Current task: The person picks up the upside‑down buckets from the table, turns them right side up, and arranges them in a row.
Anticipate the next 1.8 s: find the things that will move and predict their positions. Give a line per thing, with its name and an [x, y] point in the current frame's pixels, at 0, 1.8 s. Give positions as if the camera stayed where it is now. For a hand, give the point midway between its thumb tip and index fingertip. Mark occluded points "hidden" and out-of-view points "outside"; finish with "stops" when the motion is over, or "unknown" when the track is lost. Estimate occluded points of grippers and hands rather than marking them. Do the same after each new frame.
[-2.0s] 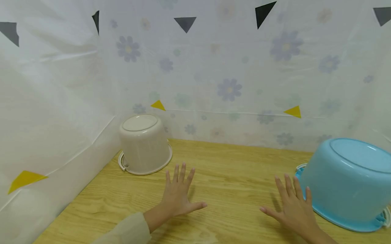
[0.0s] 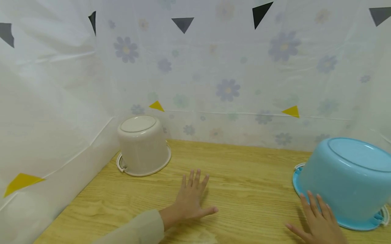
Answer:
left hand: [215, 191] [253, 196]

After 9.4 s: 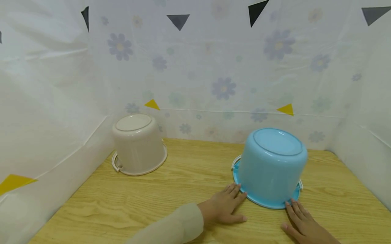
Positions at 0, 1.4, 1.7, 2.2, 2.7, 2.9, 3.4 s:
blue plastic bucket: [271, 167] [264, 170] [262, 170] [259, 172] stops
left hand: [250, 206] [242, 209] unknown
right hand: [287, 213] [280, 215] [279, 215] [285, 211] [290, 197] [287, 194] [285, 193]

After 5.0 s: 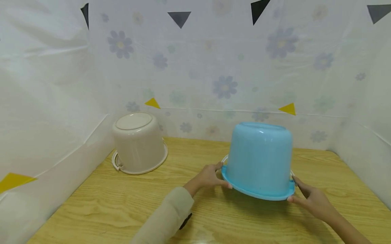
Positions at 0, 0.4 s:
blue plastic bucket: [260, 161] [260, 153]
left hand: [229, 173] [229, 165]

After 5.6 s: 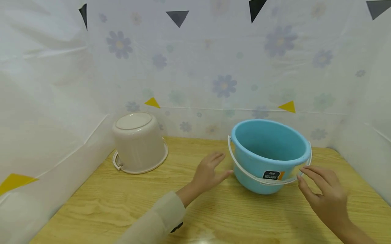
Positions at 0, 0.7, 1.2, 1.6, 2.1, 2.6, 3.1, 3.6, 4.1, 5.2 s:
left hand: [230, 163] [218, 175] [211, 183] [204, 188] [189, 188] [171, 180] [160, 178] [157, 177] [156, 177] [158, 182]
right hand: [302, 174] [265, 194] [237, 200] [226, 196] [218, 191] [210, 187] [202, 184] [196, 183] [191, 180] unknown

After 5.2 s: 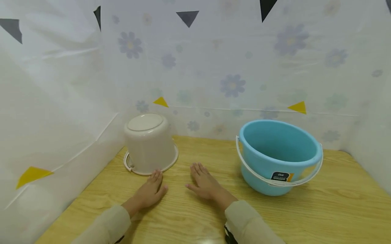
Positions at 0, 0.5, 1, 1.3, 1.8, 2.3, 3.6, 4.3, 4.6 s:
beige plastic bucket: [150, 144] [153, 147] [155, 149] [158, 150] [163, 153] [167, 153] [174, 153] [178, 153] [180, 153]
left hand: [166, 180] [169, 183] [172, 186] [175, 189] [181, 194] [182, 195] [169, 189] [167, 186] [167, 185]

